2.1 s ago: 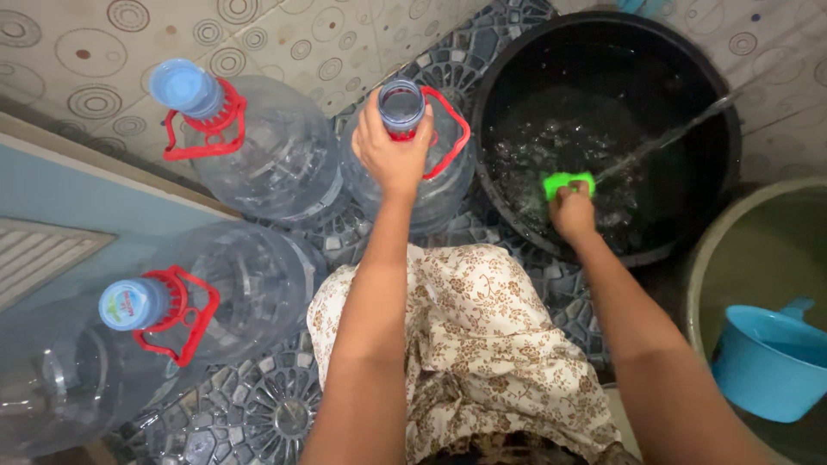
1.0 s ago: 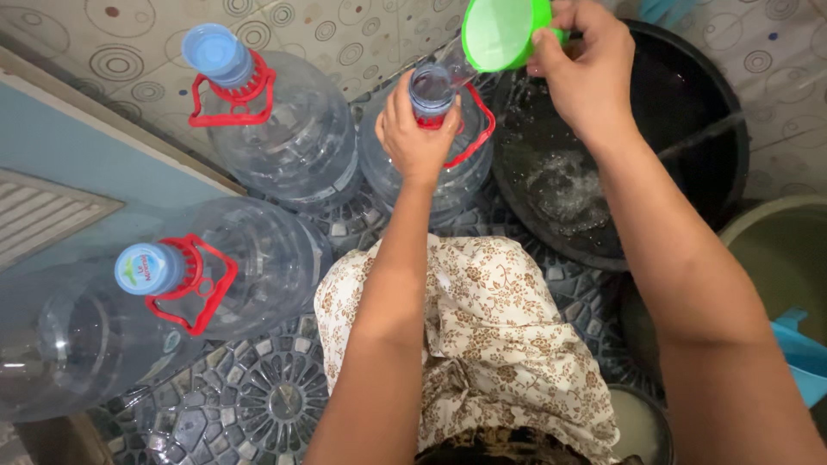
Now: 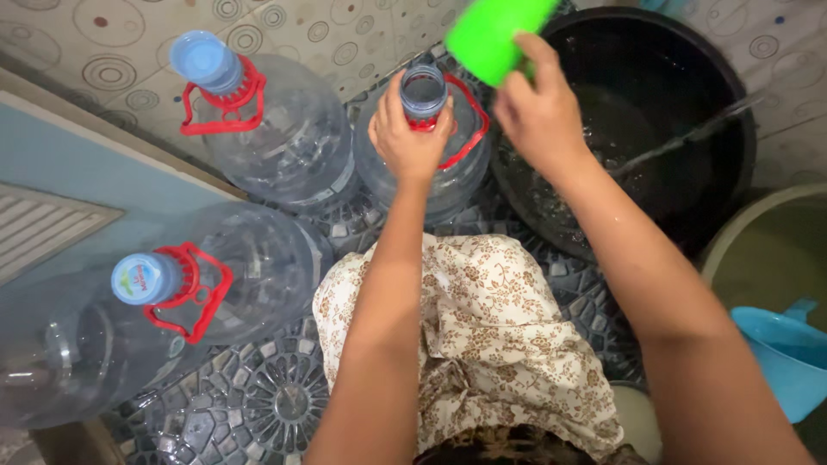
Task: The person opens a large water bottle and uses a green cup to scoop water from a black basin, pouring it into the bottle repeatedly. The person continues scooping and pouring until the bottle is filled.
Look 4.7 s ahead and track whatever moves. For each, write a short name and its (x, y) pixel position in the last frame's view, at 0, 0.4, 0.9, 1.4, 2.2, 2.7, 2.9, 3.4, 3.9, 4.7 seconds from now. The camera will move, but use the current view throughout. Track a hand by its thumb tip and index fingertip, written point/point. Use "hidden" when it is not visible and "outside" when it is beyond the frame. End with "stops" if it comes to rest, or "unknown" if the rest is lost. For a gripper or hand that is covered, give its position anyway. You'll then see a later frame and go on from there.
green plastic cup: (499, 34) (569, 174) (525, 90) (486, 30) (473, 19) (526, 35) (588, 123) (528, 135) (482, 29) (470, 21)
right hand: (504, 93)/(514, 88) (562, 192)/(562, 188) (559, 108)/(557, 114) (524, 32)/(529, 38) (498, 35)/(512, 33) (523, 97)/(532, 91) (574, 161)/(573, 152) (556, 150)/(554, 151) (526, 29)/(528, 34) (505, 22)/(515, 17)

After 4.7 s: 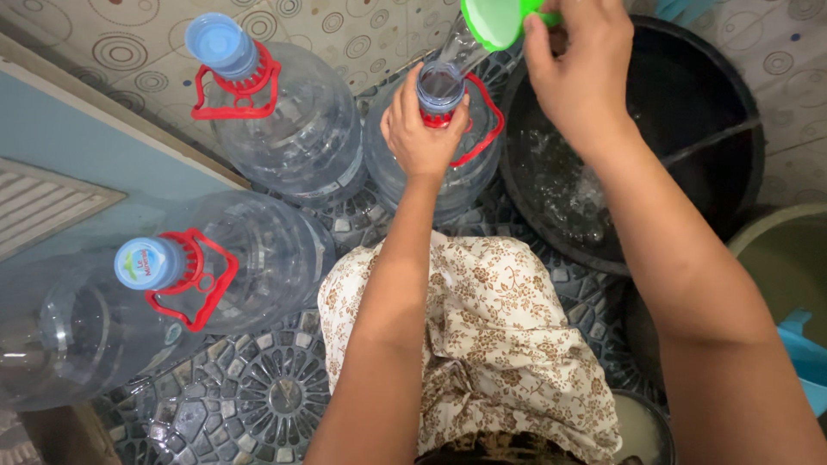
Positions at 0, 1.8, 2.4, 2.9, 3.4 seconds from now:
green plastic cup: (501, 19) (507, 63) (497, 58) (487, 53) (602, 166)
right hand: (536, 22)/(547, 17) (555, 44)/(552, 44) unknown

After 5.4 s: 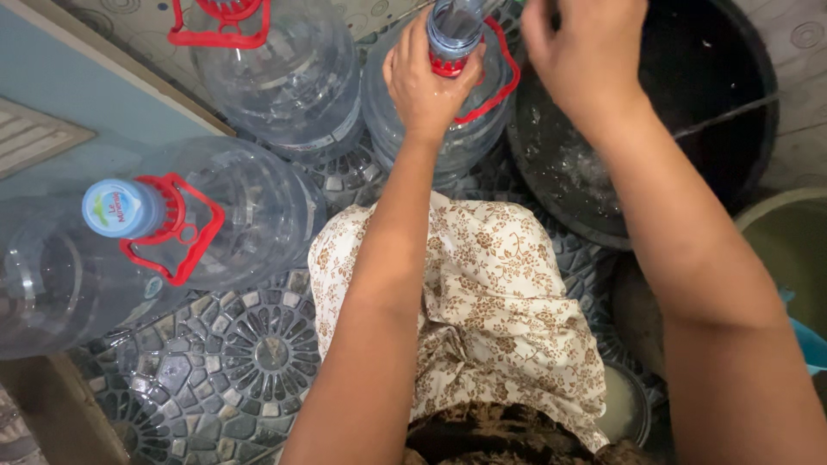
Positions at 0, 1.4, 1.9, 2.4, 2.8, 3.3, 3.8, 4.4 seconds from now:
green plastic cup: hidden (534, 6) (521, 2) outside (613, 50) (559, 105) outside outside
right hand: (530, 8)/(538, 5) outside unknown

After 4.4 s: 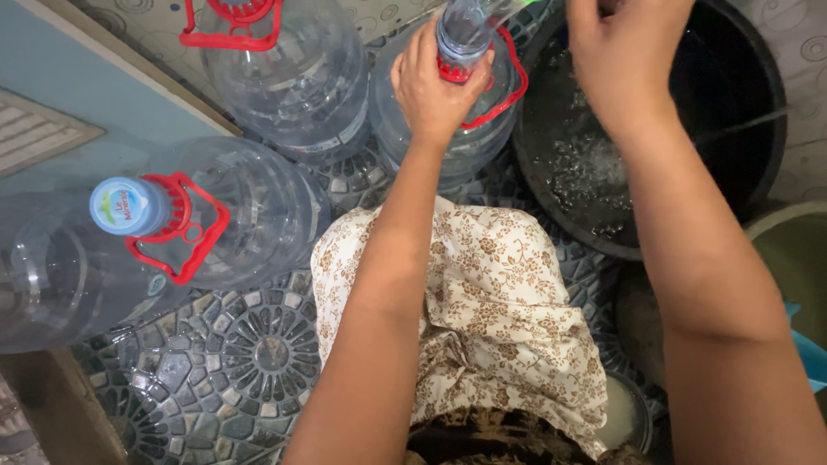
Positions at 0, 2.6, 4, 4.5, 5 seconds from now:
green plastic cup: (530, 3) outside hidden outside (585, 94)
right hand: outside/(585, 5) (542, 22)/(555, 12) unknown

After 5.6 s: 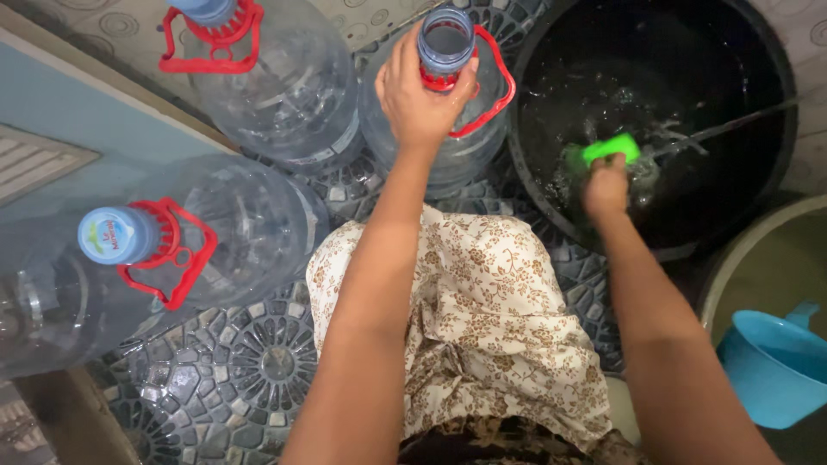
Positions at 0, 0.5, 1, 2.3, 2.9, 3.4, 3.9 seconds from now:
green plastic cup: (609, 150) (557, 47) hidden (566, 161) (537, 20) hidden hidden
right hand: (592, 170)/(597, 162) (599, 69)/(599, 77) unknown

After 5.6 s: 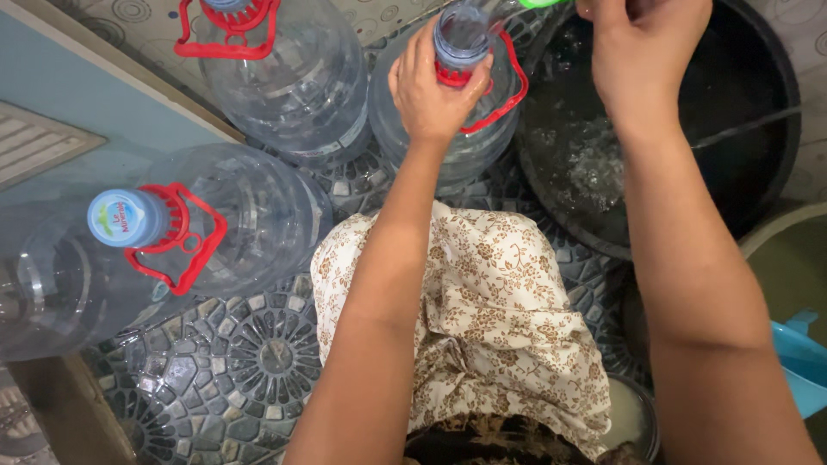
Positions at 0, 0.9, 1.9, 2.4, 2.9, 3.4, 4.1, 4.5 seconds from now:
green plastic cup: (540, 4) (631, 58) outside outside outside (614, 41) (575, 88) (557, 1)
left hand: (488, 60)/(439, 16) (484, 57)/(420, 13) (456, 108)/(421, 27) (427, 44)/(408, 32) (387, 71)/(378, 18) outside (392, 39)/(370, 18) (487, 78)/(438, 1)
right hand: outside (608, 111)/(614, 102) outside outside outside (603, 98)/(613, 89) (606, 114)/(607, 117) outside

